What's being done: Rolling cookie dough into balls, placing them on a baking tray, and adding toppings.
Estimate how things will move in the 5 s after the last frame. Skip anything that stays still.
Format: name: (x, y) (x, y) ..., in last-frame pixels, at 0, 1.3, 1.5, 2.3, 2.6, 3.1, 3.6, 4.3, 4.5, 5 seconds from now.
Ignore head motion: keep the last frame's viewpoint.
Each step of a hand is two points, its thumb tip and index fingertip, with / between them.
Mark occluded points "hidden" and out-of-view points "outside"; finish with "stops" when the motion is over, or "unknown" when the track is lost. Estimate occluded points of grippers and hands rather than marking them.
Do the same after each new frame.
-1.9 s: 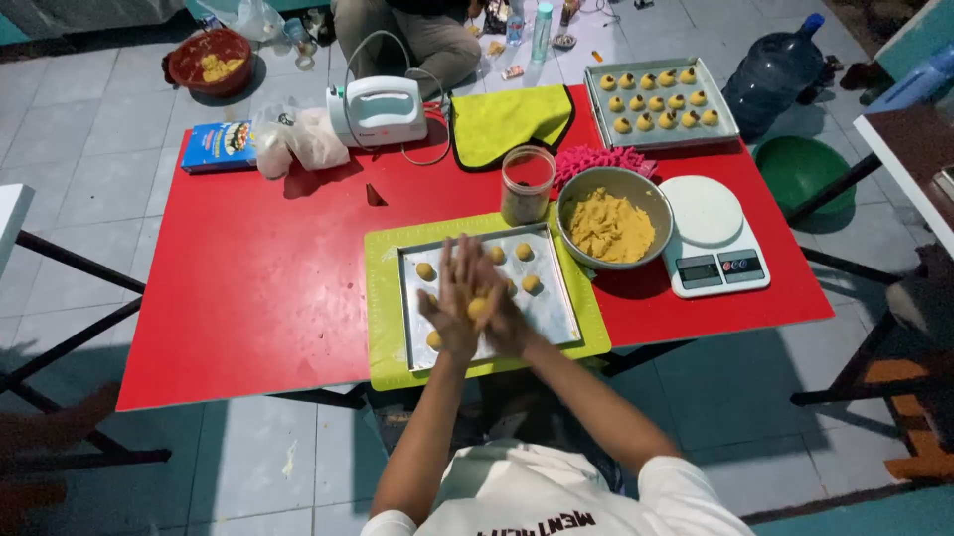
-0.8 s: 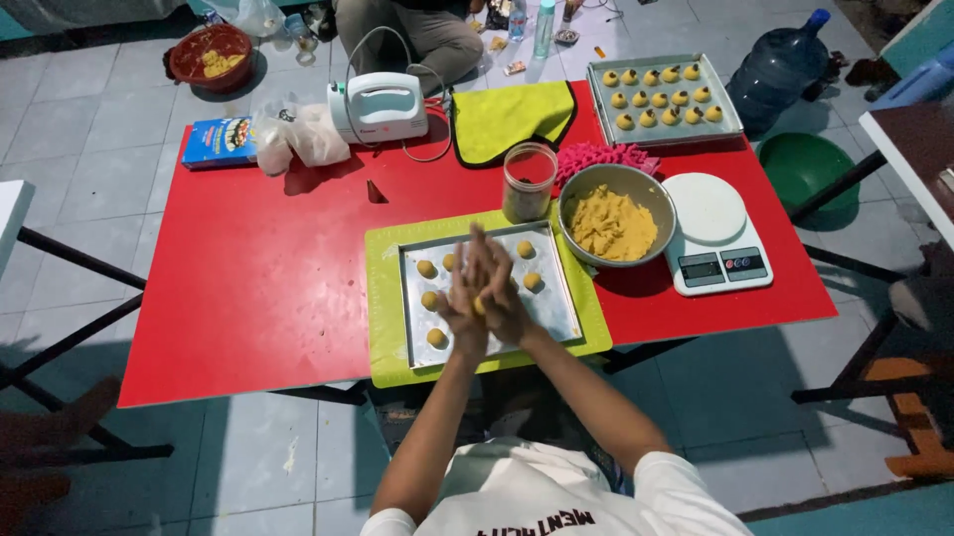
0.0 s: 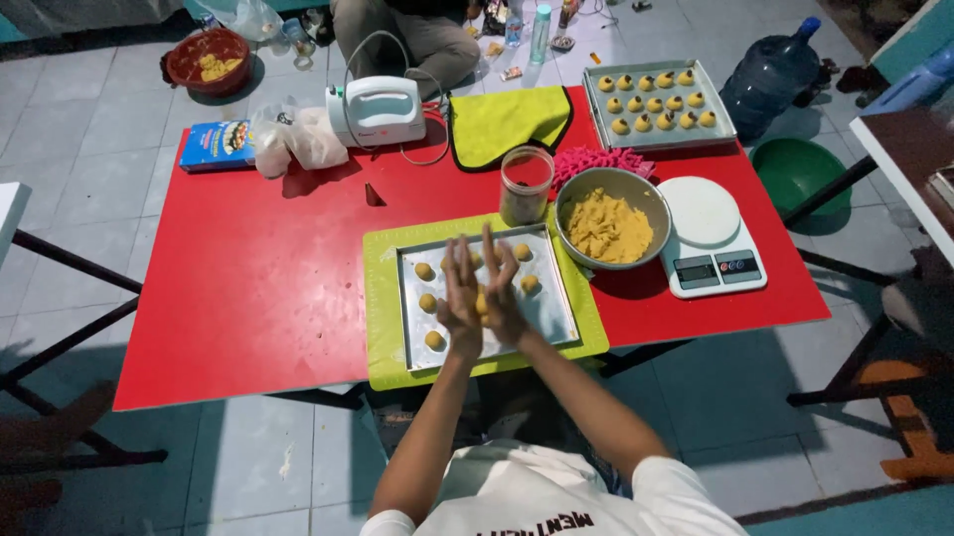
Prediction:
left hand: (446, 307)/(464, 249) (439, 280)/(450, 242) (452, 297)/(465, 255) (434, 302)/(453, 251) (445, 302)/(464, 253) (429, 287)/(449, 242) (435, 278)/(446, 240) (415, 285)/(438, 236) (460, 298)/(481, 262) (445, 288)/(456, 244)
right hand: (485, 294)/(494, 237) (471, 339)/(486, 277) (471, 335)/(480, 272) (486, 294)/(489, 235) (490, 296)/(500, 228) (479, 308)/(472, 238) (468, 347)/(466, 274) (464, 339)/(470, 269) (491, 298)/(497, 227) (472, 332)/(473, 272)

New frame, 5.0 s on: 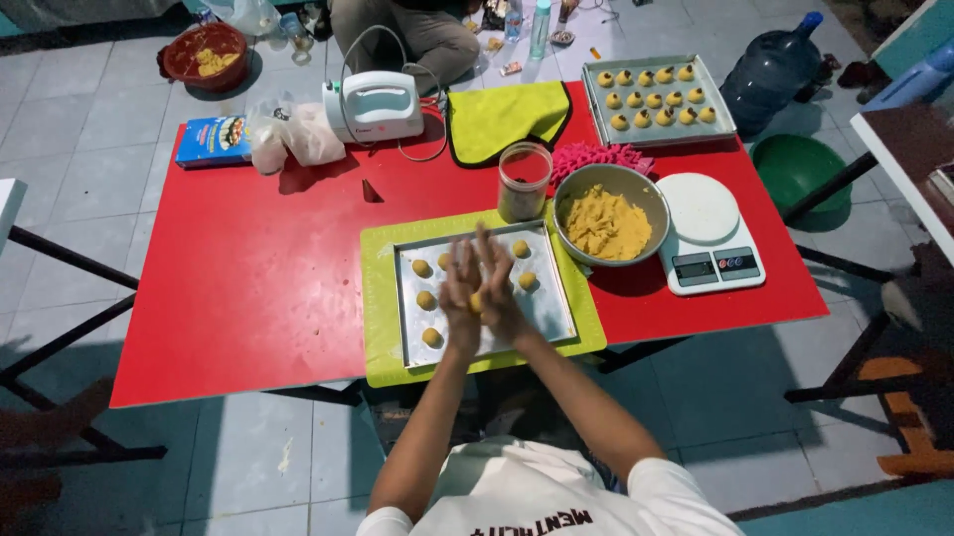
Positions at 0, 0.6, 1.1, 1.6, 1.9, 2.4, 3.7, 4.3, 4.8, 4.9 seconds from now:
yellow cookie dough ball: (477, 301) (469, 315) (536, 301) stops
left hand: (441, 285)/(453, 240) (406, 268)/(404, 233) (320, 314)/(321, 285) (322, 317)/(325, 290) (336, 303)/(333, 287) stops
right hand: (469, 329)/(470, 269) (488, 293)/(473, 286) (528, 312)/(528, 290) (553, 302)/(548, 289) (542, 325)/(540, 305) (533, 331)/(536, 304) (533, 329)/(534, 308) (530, 326)/(527, 306) (514, 332)/(507, 310) (515, 331)/(510, 309)

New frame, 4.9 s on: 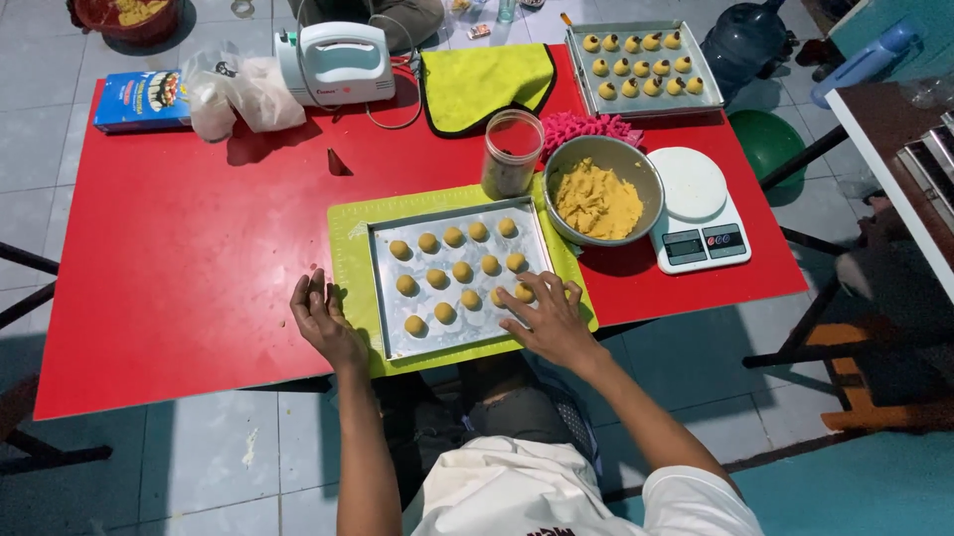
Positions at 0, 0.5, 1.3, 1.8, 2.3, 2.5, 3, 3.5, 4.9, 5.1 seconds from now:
right hand: (504, 321)/(498, 297) (502, 322)/(496, 300) (484, 323)/(475, 303) (477, 327)/(466, 304) (476, 328)/(466, 307) (478, 323)/(468, 308) (455, 333)/(439, 312) (452, 334)/(437, 315) (421, 344)/(403, 324) (425, 338)/(409, 324)

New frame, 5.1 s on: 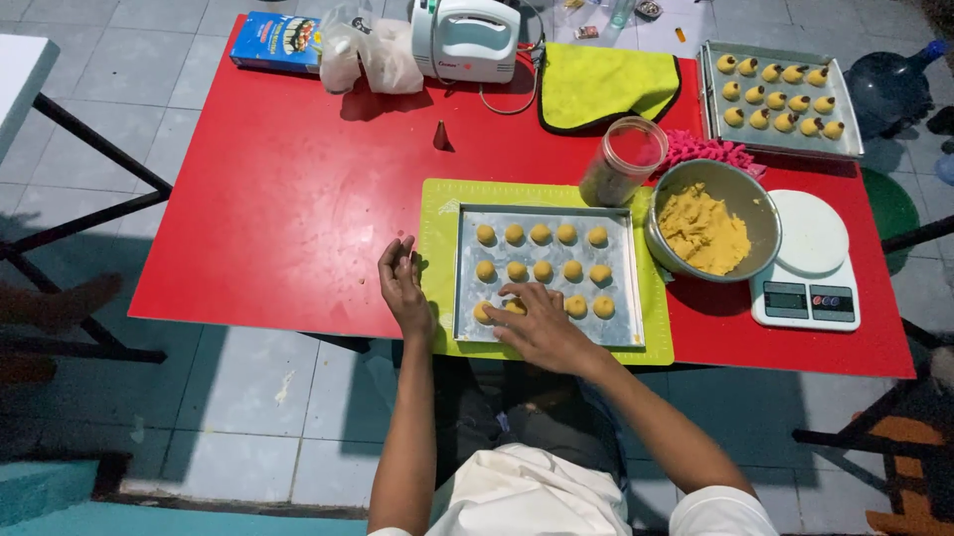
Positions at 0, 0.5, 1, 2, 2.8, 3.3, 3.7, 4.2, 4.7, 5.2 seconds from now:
right hand: (497, 331)/(484, 314) (615, 290)/(608, 272) (607, 293)/(604, 275) (595, 291)/(576, 270) (583, 297)/(568, 279) (560, 292)/(544, 274) (554, 296)/(542, 276) (562, 286)/(547, 266) (530, 293)/(516, 273) (527, 292)/(513, 277)

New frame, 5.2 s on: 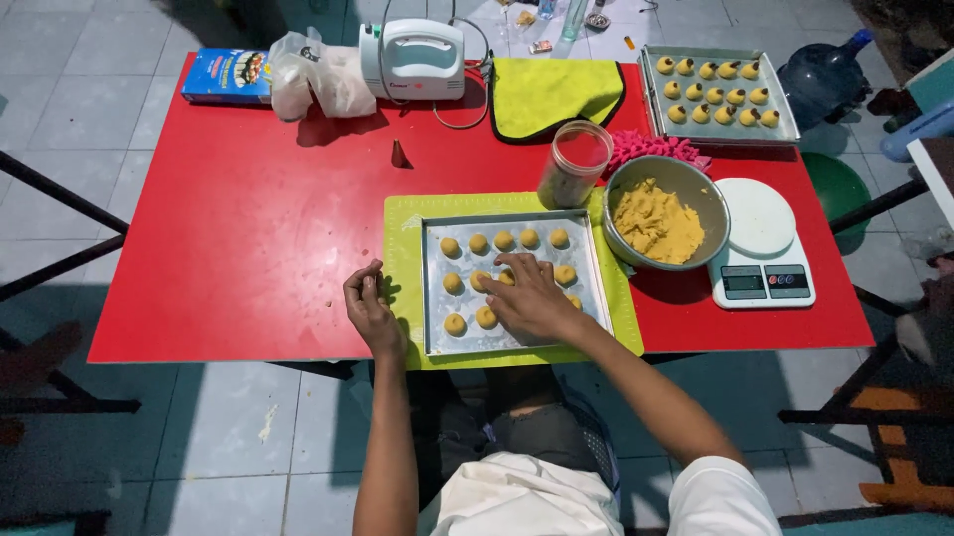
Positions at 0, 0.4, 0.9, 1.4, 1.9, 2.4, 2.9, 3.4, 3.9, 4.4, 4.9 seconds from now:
right hand: (493, 298)/(478, 284) (477, 295)/(457, 281) (463, 301)/(448, 284) (467, 292)/(454, 286) (573, 249)/(561, 238) (584, 258)/(564, 239) (590, 248)/(565, 246) (561, 245)/(534, 241) (555, 250)/(528, 246) (549, 251)/(522, 244) (534, 248)/(507, 246)

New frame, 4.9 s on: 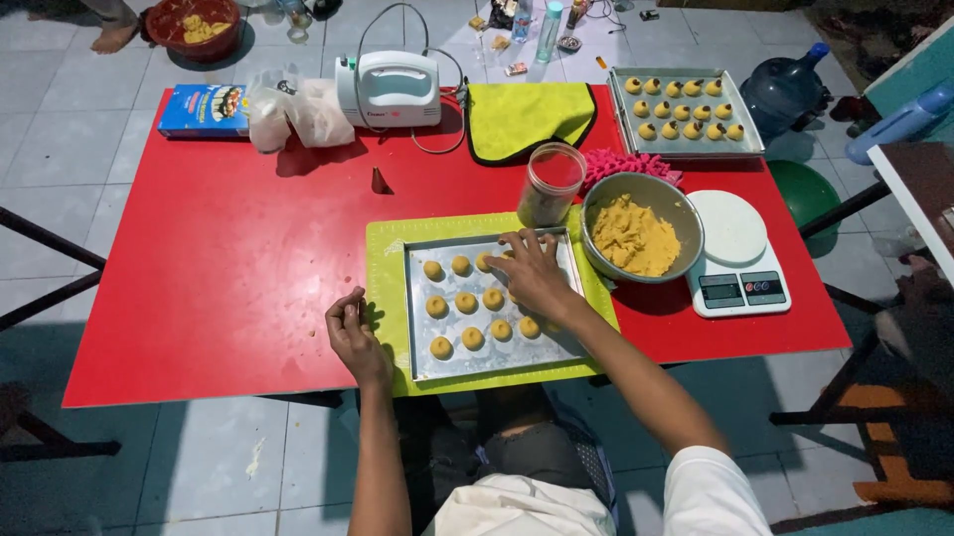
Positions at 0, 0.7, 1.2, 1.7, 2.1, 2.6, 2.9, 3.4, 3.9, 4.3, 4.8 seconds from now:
right hand: (514, 267)/(488, 266) (511, 267)/(487, 261) (496, 274)/(463, 267) (494, 277)/(460, 269) (486, 270)/(460, 265) (466, 280)/(431, 272) (465, 277)/(431, 271) (467, 280)/(431, 276) (471, 250)/(452, 247) (548, 154)/(539, 146) (549, 184)/(539, 184)

